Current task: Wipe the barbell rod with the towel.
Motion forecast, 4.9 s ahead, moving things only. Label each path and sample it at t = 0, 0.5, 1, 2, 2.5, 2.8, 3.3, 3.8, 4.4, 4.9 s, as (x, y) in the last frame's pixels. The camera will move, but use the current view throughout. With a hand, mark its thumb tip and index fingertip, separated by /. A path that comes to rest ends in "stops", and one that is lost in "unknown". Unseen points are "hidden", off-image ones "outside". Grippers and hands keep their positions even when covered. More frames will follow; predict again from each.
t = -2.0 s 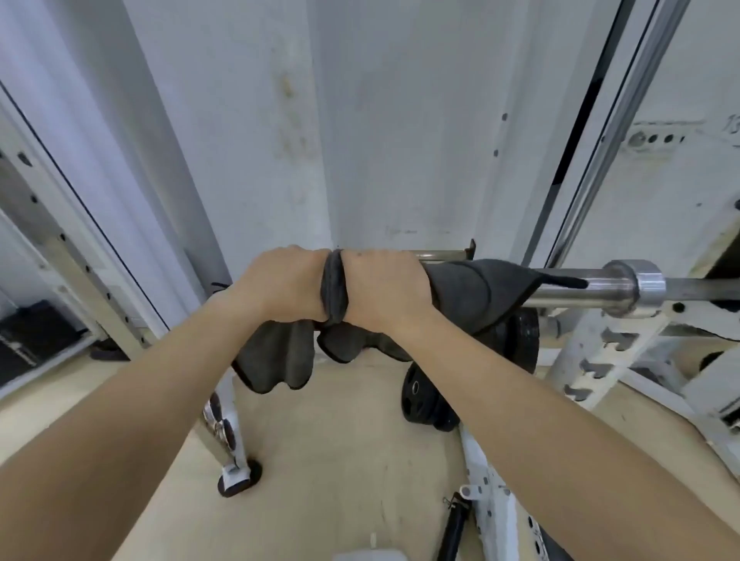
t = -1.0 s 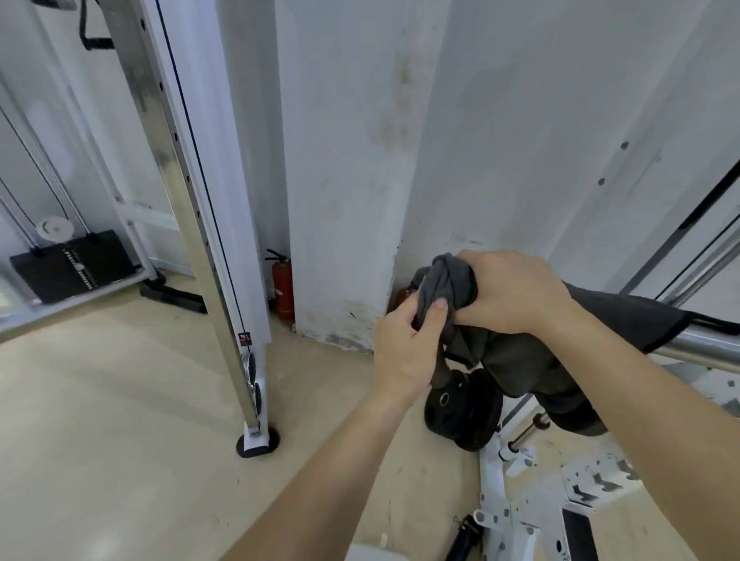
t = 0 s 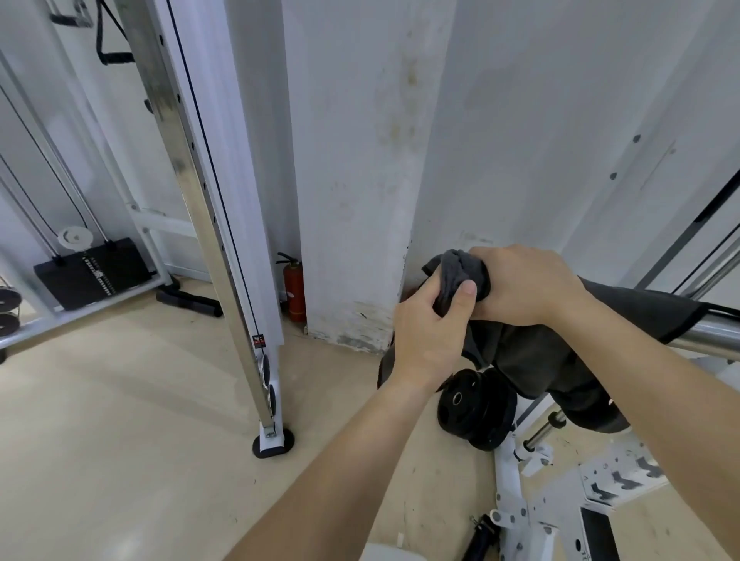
gray and green towel: (515, 345) (532, 358) (639, 340) outside outside outside outside (730, 369) (723, 379) outside
left hand: (466, 283)/(472, 291) (494, 269)/(479, 250) (655, 297)/(604, 289) outside outside outside/(720, 318) outside/(722, 321) outside/(692, 319) outside/(731, 281) outside
right hand: (453, 304)/(472, 279) (498, 309)/(503, 273) (648, 341)/(671, 309) outside outside outside outside outside outside outside

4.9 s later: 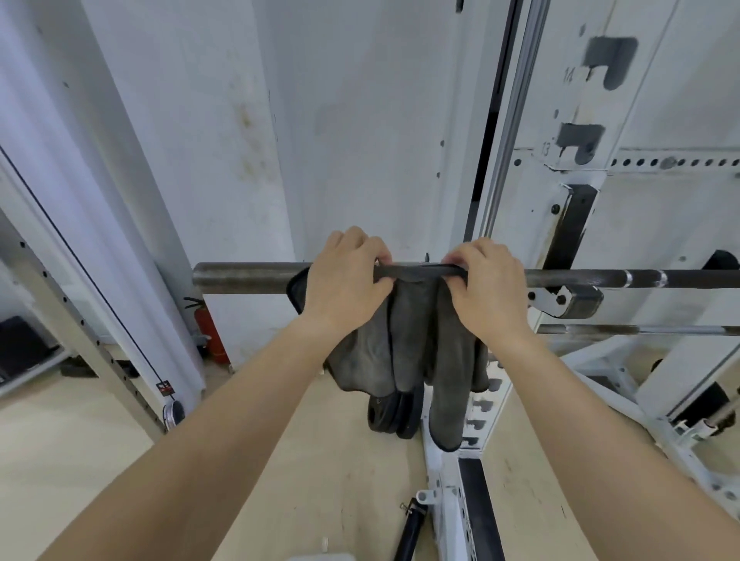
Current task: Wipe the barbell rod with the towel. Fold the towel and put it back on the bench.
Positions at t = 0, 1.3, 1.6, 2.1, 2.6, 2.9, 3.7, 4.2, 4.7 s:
gray and green towel: (402, 335) outside (245, 556) outside outside outside outside outside (285, 539)
left hand: (387, 271)/(384, 265) (233, 417)/(239, 423) (205, 410)/(214, 396) (169, 505)/(201, 473) (190, 472)/(192, 478) (228, 509)/(254, 477) (243, 512)/(253, 462) outside/(250, 560) (159, 510)/(148, 486)
right hand: (454, 272)/(447, 264) outside outside (381, 550)/(367, 535) (337, 516)/(332, 495) (296, 515)/(295, 482) (282, 489)/(255, 492) (296, 393)/(260, 410) (386, 414)/(367, 412)

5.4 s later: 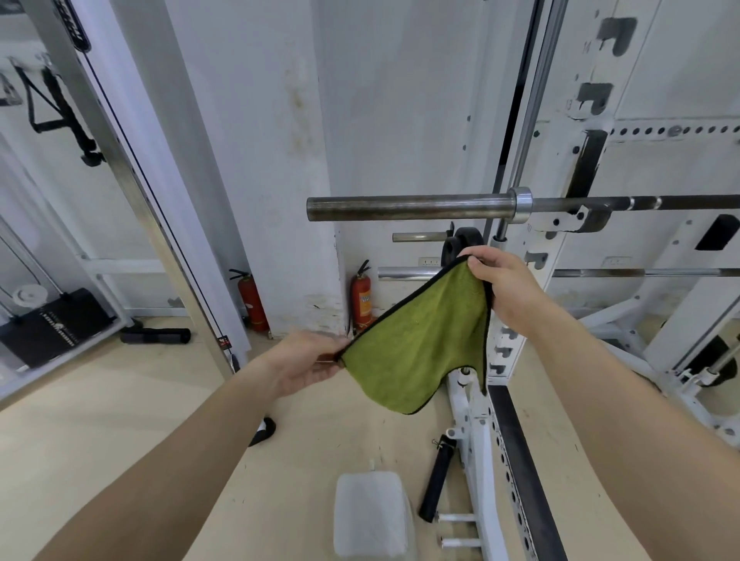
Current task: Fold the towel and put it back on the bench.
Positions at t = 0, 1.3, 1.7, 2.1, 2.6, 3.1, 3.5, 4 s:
gray and green towel: (422, 335) (413, 371) (403, 387) (399, 416) (394, 403) (381, 403) (368, 426) (365, 488)
left hand: (348, 346)/(352, 348) (337, 350)/(337, 342) (356, 334)/(353, 355) (383, 349)/(395, 342) (378, 356)/(375, 356) (361, 391)/(352, 377) (349, 419)/(350, 413) (350, 511)/(355, 507)
right hand: (467, 261)/(457, 257) (472, 310)/(463, 306) (428, 337)/(433, 337) (401, 346)/(398, 341) (389, 338)/(380, 336) (390, 360)/(379, 356) (394, 403)/(388, 400) (390, 507)/(382, 499)

